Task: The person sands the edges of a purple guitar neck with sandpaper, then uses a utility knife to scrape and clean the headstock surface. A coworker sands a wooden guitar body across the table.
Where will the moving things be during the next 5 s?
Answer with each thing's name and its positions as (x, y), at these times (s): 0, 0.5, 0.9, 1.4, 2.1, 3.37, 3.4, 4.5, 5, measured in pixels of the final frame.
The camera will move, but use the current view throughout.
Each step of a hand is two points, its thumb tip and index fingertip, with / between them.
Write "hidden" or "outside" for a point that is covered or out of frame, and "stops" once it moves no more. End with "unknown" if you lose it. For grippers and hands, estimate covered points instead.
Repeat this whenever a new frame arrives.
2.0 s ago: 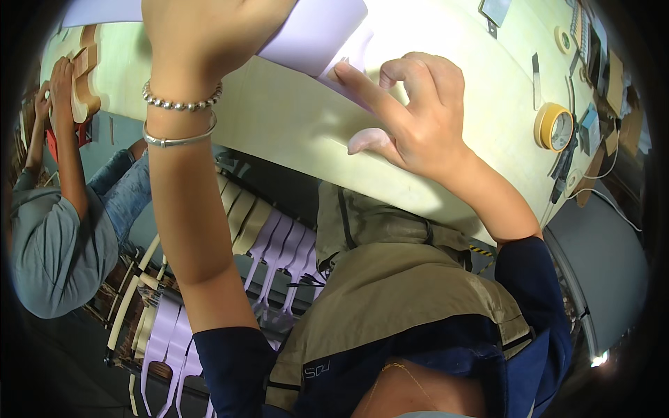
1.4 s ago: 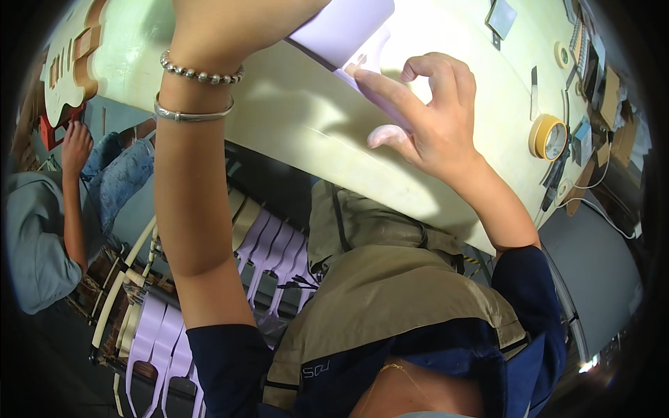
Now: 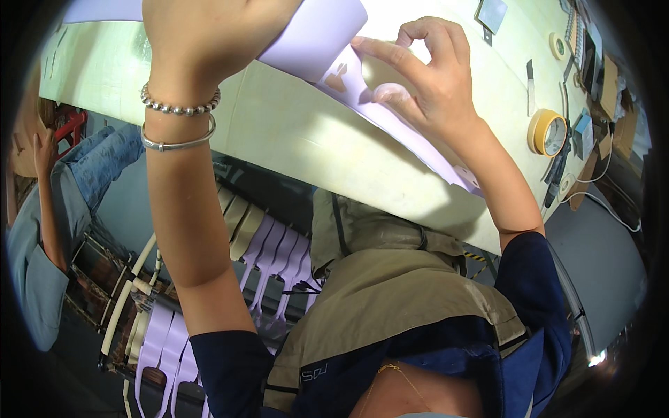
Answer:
purple ukulele: (332, 61) (332, 59) (328, 60) (327, 56) (326, 58) (273, 22) (277, 25) (285, 35) (265, 25)
right hand: (365, 97)/(364, 51) (349, 137)/(336, 91) (351, 129)/(335, 86) (348, 121)/(335, 82) (381, 126)/(392, 108) (500, 221)/(478, 152) (503, 225)/(481, 155) (508, 243)/(479, 186) (503, 235)/(473, 184)

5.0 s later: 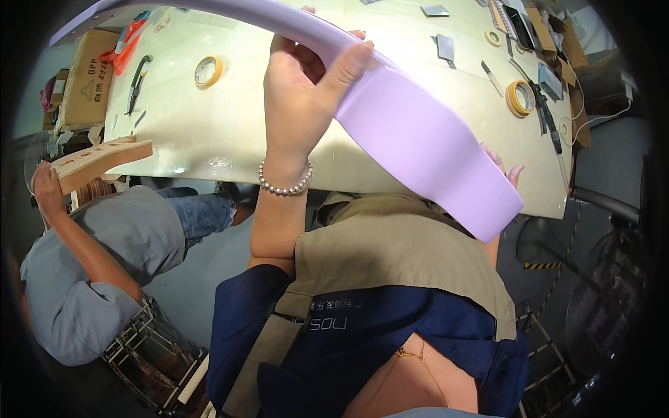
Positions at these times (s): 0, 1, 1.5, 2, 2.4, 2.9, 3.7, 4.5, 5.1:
purple ukulele: (366, 89) (363, 95) (364, 91) (364, 79) (392, 81) (400, 70) (406, 69) (396, 68) (411, 74)
left hand: (355, 42)/(315, 16) (358, 65)/(195, 22) (352, 83)/(201, 12) (345, 85)/(203, 11) (382, 53)/(248, 8) (386, 47)/(252, 4) (414, 37)/outside (401, 26)/outside (381, 8)/outside
right hand: (521, 168)/(483, 147) (521, 171)/(492, 162) (517, 164)/(491, 169) (513, 160)/(487, 159) (484, 123)/(463, 118) (484, 134)/(482, 120) (485, 171)/(502, 153) (485, 172)/(501, 153) (462, 159)/(486, 135)

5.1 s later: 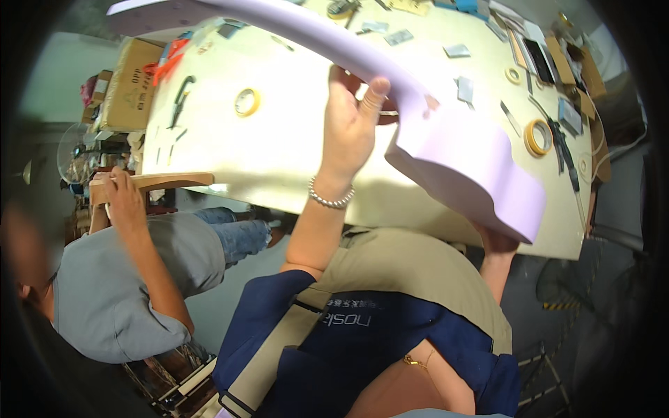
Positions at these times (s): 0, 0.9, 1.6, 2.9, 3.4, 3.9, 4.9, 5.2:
purple ukulele: (423, 125) (441, 127) (449, 142) (362, 148) (376, 141) (379, 136) stops
gray sandpaper block: (465, 90) (465, 90) (465, 90) (474, 79) (439, 67) (436, 54) stops
left hand: (384, 78)/(363, 58) (360, 68)/(371, 65) (354, 84)/(381, 76) (387, 136)/(375, 124) (405, 124)/(400, 91) stops
right hand: (475, 201)/(498, 179) (542, 202)/(526, 181) (536, 205)/(523, 182) (467, 93)/(483, 87) (437, 98)/(443, 77) (443, 83)/(448, 67) (436, 94)/(446, 75) (439, 87)/(449, 68)

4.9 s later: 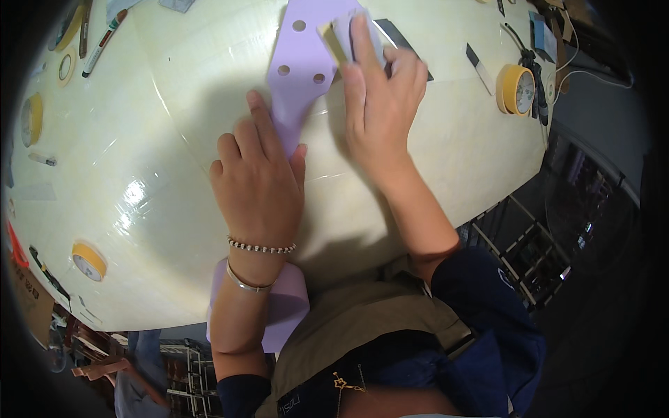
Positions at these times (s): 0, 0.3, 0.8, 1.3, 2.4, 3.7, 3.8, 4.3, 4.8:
purple ukulele: (270, 219) (269, 216) (271, 211) (272, 211) (297, 204) (301, 167) (298, 167) (297, 178) (295, 174)
gray sandpaper block: (352, 40) (352, 21) (418, 39) (340, 50) (324, 97) (342, 59) (342, 68) (331, 84) (337, 76)
left hand: (294, 150)/(253, 95) (294, 148)/(254, 93) (294, 147)/(252, 92) (294, 148)/(253, 92) (324, 112)/(291, 68) (326, 82)/(308, 43) (328, 82)/(308, 44) (324, 90)/(302, 53) (326, 86)/(305, 50)
right hand: (335, 68)/(354, 19) (339, 51)/(359, 1) (395, 49)/outside (378, 62)/(343, 21) (388, 46)/(384, 14) (390, 23)/outside (392, 30)/outside (387, 34)/(390, 1) (390, 34)/(388, 1)

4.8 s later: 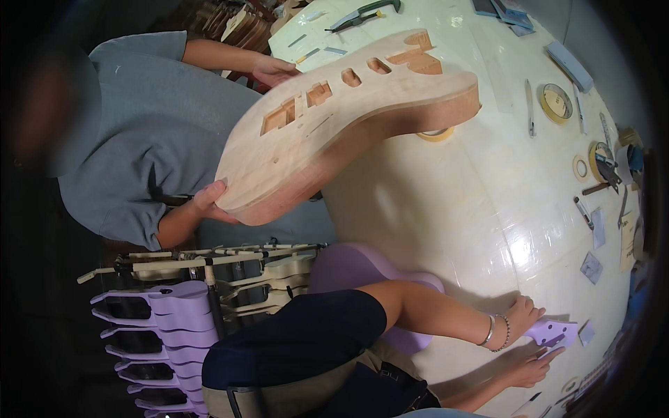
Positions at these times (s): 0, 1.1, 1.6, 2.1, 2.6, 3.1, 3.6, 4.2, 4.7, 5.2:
purple ukulele: (437, 297) (444, 297) (446, 299) (449, 299) (451, 294) (452, 304) (463, 309) (463, 309) (457, 307) (452, 292)
gray sandpaper block: (551, 346) (550, 346) (565, 352) (563, 336) (562, 334) (562, 334) (579, 321) (583, 314) (574, 318) (571, 311)
left hand: (519, 324)/(539, 308) (521, 321)/(542, 305) (520, 322)/(543, 304) (524, 323)/(545, 303) (525, 321)/(547, 301) (524, 327)/(554, 292) (211, 25)/(210, 31) (453, 261)/(475, 226) (537, 315)/(545, 292) (533, 305)/(539, 294)
right hand: (546, 351)/(563, 345) (546, 351)/(564, 347) (560, 356)/(577, 352) (556, 335)/(573, 339) (560, 337)/(575, 335) (562, 333)/(578, 335) (578, 309)/(590, 314) (579, 313)/(592, 316) (567, 318)/(584, 318) (565, 315)/(584, 313)

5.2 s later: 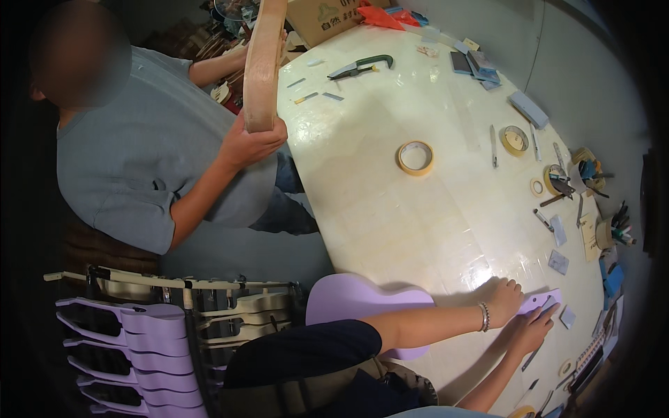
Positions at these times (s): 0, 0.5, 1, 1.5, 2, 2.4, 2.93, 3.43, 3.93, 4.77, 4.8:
left hand: (509, 308)/(512, 298) (500, 328)/(509, 301) (505, 330)/(512, 303) (509, 328)/(514, 306) (509, 327)/(514, 306) (509, 325)/(515, 305) (509, 327)/(515, 304) (510, 325)/(515, 303) (503, 327)/(509, 302) (496, 314)/(500, 294) (496, 314)/(500, 294)
right hand: (541, 310)/(559, 303) (542, 313)/(556, 309) (546, 306)/(560, 308) (548, 306)/(562, 309) (548, 305)/(562, 309) (548, 306)/(563, 309) (548, 306)/(562, 309) (549, 306)/(562, 309) (545, 306)/(558, 309) (524, 310)/(547, 307) (523, 310)/(546, 307)

